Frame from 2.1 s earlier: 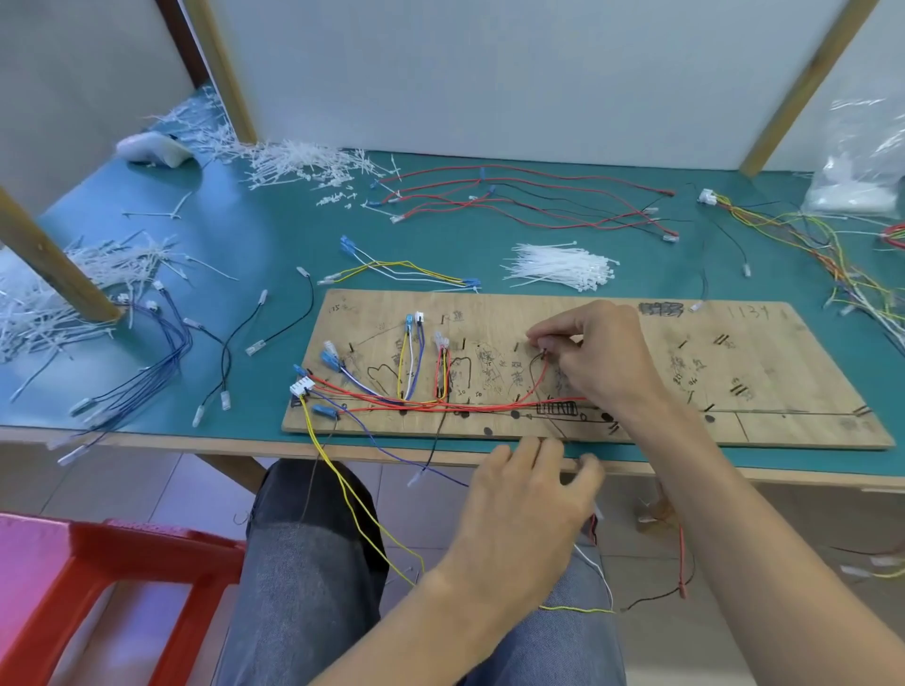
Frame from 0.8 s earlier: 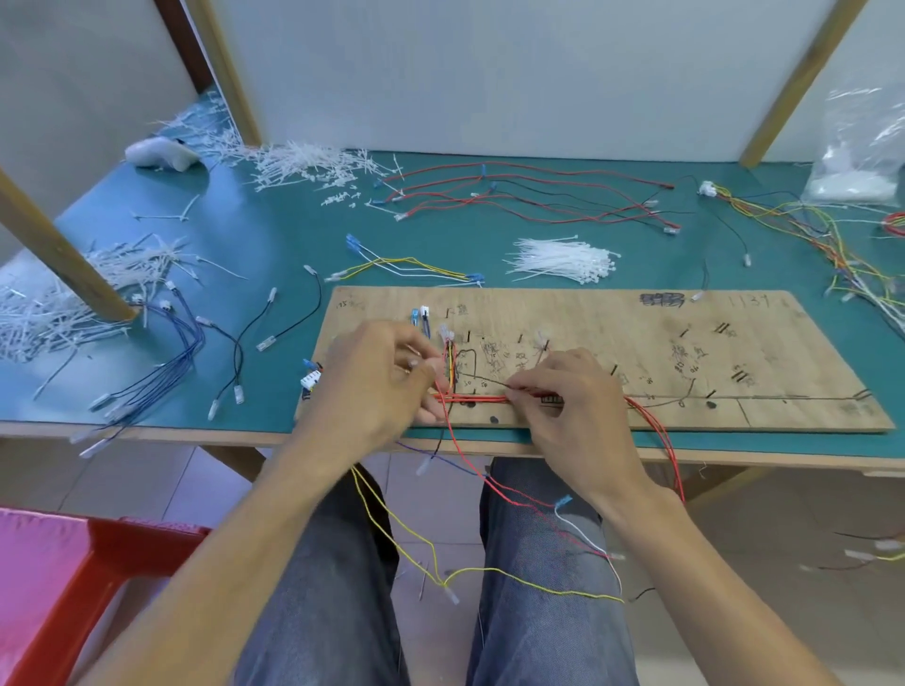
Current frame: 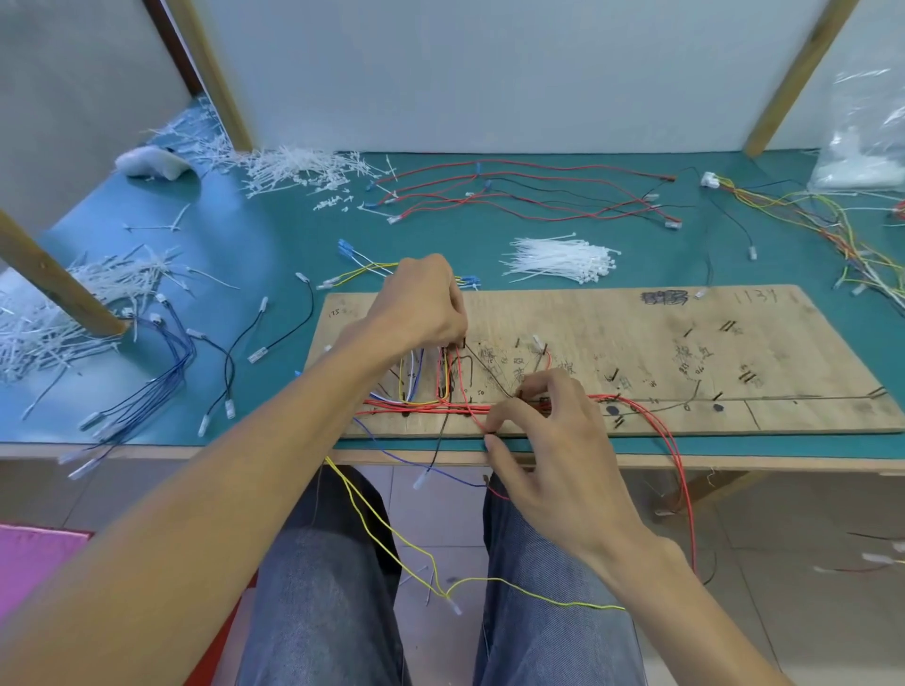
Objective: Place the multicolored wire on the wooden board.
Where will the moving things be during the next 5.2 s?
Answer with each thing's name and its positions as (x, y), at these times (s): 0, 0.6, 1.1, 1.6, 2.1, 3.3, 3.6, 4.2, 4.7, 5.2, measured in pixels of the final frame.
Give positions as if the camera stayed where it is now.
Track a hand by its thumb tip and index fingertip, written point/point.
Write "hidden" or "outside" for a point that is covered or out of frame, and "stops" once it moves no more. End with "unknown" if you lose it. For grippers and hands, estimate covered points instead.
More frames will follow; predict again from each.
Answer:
multicolored wire harness: (452, 409) (456, 407) (458, 408) (451, 382) (454, 394) (441, 397) (446, 411) stops
left hand: (447, 330)/(463, 328) (469, 363)/(469, 327) (447, 356)/(458, 363) (498, 439)/(528, 390) (498, 456)/(524, 388) (491, 460)/(520, 390) (374, 429)/(398, 413) (398, 501)/(407, 458) (394, 459)/(400, 447) (405, 457)/(406, 402)
right hand: (490, 441)/(492, 428) (533, 448)/(525, 446) (551, 460)/(536, 449) (572, 411)/(579, 416) (626, 383)/(631, 389) (602, 429)/(628, 389) (501, 502)/(513, 492) (475, 530)/(475, 536) (501, 487)/(517, 493) (489, 361)/(511, 360)

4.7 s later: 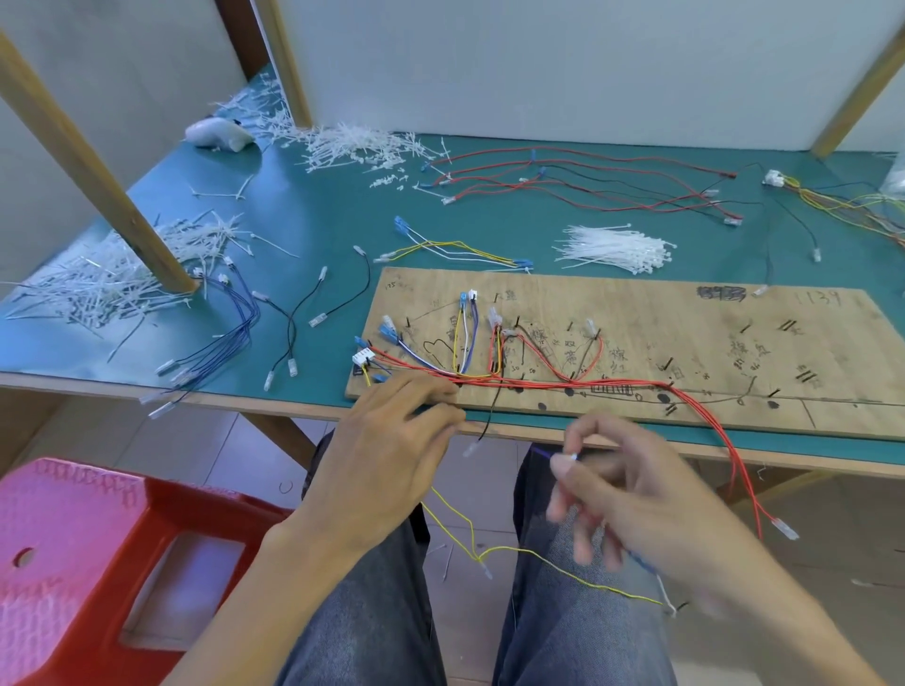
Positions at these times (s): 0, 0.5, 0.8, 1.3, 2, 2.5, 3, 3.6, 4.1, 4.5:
multicolored wire harness: (499, 382) (497, 382) (497, 380) (496, 382) (498, 384) (462, 379) (470, 361) (495, 380) stops
left hand: (449, 426)/(454, 415) (457, 426)/(461, 374) (454, 432)/(453, 375) (455, 430)/(453, 376) (424, 309)/(422, 314) (395, 307)/(405, 306) (391, 317)/(405, 313) (413, 402)/(457, 362) (425, 446)/(456, 376) (434, 450)/(460, 371)
right hand: (556, 459)/(572, 465) (553, 336)/(573, 338) (511, 282)/(526, 285) (463, 285)/(479, 287) (467, 293)/(482, 295) (423, 317)/(459, 335) (425, 387)/(441, 392) (526, 430)/(528, 443) (581, 412)/(589, 427) (656, 392)/(652, 397)

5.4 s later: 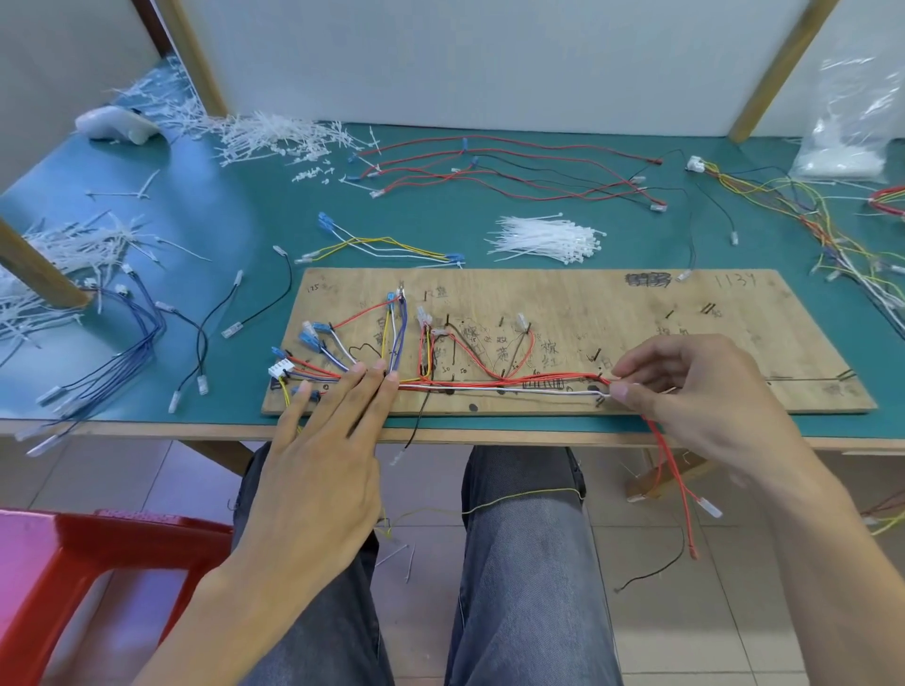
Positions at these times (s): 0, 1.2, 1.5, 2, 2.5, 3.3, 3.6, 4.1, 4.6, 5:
multicolored wire harness: (436, 385) (432, 386) (431, 384) (420, 378) stops
left hand: (365, 460)/(389, 375) (365, 464)/(393, 370) (381, 450)/(403, 369) (484, 430)/(506, 376) (478, 435)/(512, 382) (487, 429)/(498, 371) (485, 432)/(496, 374) (497, 428)/(508, 371) stops
right hand: (608, 387)/(616, 382) (583, 358)/(591, 357) (589, 355)/(599, 352) (608, 360)/(592, 360) (606, 359)/(590, 363) (606, 364)/(595, 338) (620, 394)/(617, 391) (636, 390)/(625, 394) (603, 386)/(587, 353) (590, 385)/(590, 364)

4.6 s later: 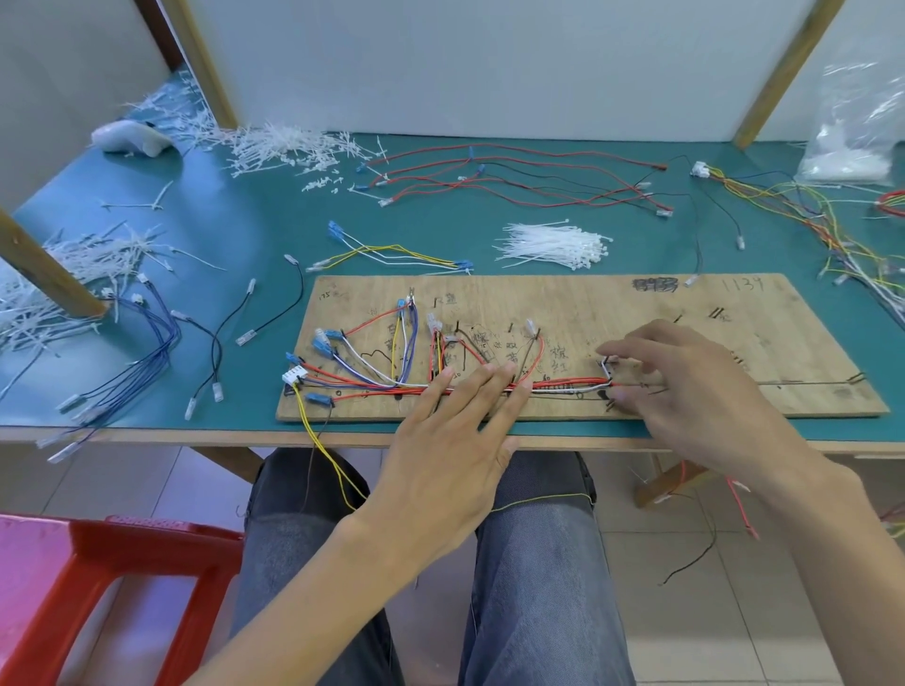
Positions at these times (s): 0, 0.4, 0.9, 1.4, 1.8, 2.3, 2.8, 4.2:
left hand: (508, 432)/(518, 374) (510, 436)/(518, 376) (332, 446)/(320, 454) (330, 473)/(329, 468) (318, 479)/(319, 468) (294, 478)/(303, 462) (297, 473)/(309, 468) (288, 433)/(307, 387)
right hand: (613, 390)/(597, 358) (600, 389)/(600, 369) (575, 403)/(571, 386) (343, 497)/(334, 500) (387, 528)/(411, 566) (535, 420)/(518, 417) (575, 372)/(557, 352) (592, 483)/(576, 465)

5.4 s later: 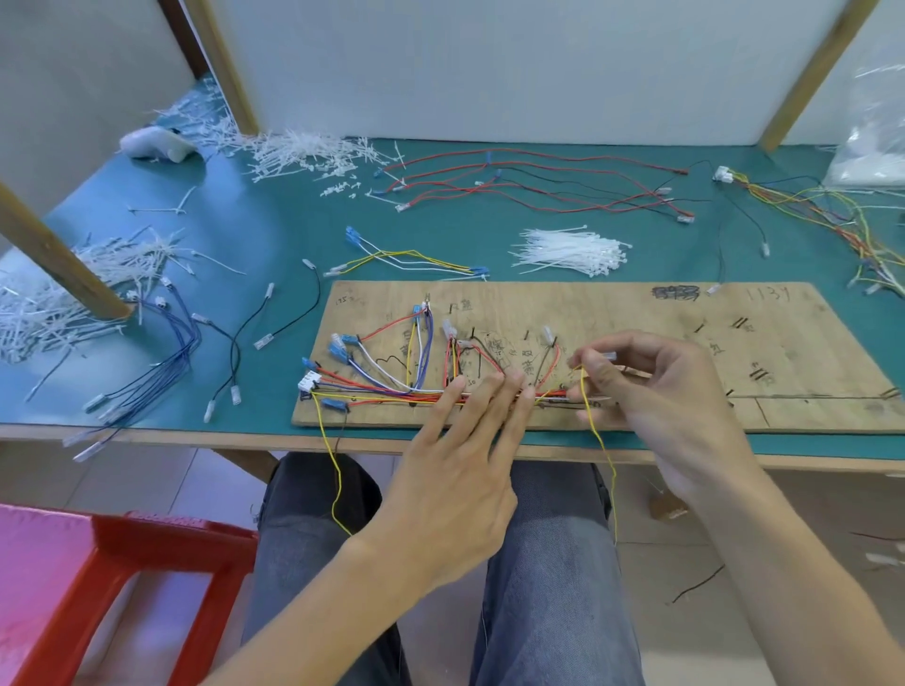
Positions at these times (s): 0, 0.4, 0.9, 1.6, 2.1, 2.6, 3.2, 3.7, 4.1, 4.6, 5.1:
multicolored wire harness: (450, 393) (447, 393) (425, 392) (476, 401) (463, 398) stops
left hand: (503, 476)/(519, 388) (512, 469)/(518, 396) (532, 361)/(528, 348) (496, 300)/(490, 296) (517, 354)/(513, 353) (515, 368)/(523, 376) (522, 425)/(529, 388) (516, 436)/(526, 381) (526, 436)/(525, 388) (525, 437)/(524, 387) (524, 451)/(524, 393)
right hand: (586, 356)/(580, 361) (536, 320)/(532, 325) (530, 320)/(524, 324) (529, 331)/(521, 326) (536, 351)/(512, 350) (518, 444)/(540, 448) (539, 459)/(547, 486) (637, 364)/(636, 374) (678, 429)/(657, 430) (664, 464)/(666, 467) (616, 400)/(627, 393)

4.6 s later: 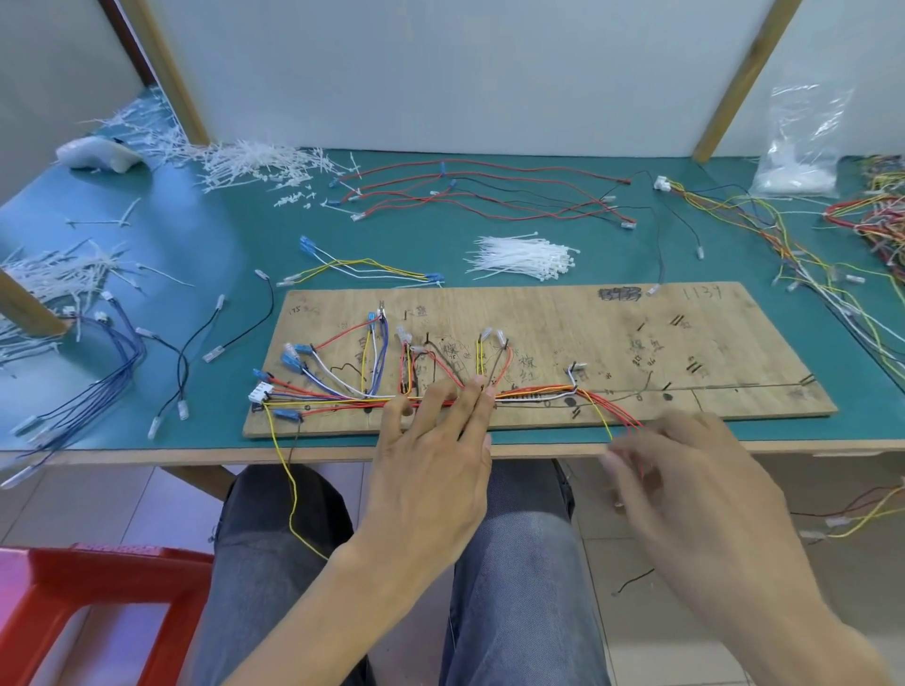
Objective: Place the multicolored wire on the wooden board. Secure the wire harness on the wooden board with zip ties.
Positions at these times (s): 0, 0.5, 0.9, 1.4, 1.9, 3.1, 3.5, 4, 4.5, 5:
multicolored wire harness: (413, 397) (414, 398) (417, 396) (412, 392) (413, 393) (378, 412) (335, 420) (394, 399) stops
white zip tie: hidden hidden hidden hidden (557, 247) (323, 374) (317, 434) (354, 518) (360, 616) (470, 517)
left hand: (479, 438)/(478, 389) (477, 451)/(478, 394) (464, 450)/(466, 415) (465, 424)/(471, 409) (462, 369)/(470, 378) (281, 400)/(294, 436) (276, 451)/(300, 470) (292, 485)/(294, 480) (301, 470)/(310, 468) (347, 459)/(351, 436)
right hand: (607, 455)/(609, 458) (563, 397)/(575, 390) (540, 260)/(545, 255) (525, 264)/(518, 264) (542, 249)/(539, 248) (341, 345)/(349, 327) (343, 390)/(330, 382) (350, 444)/(336, 438) (308, 537)/(300, 561) (416, 477)/(417, 497)

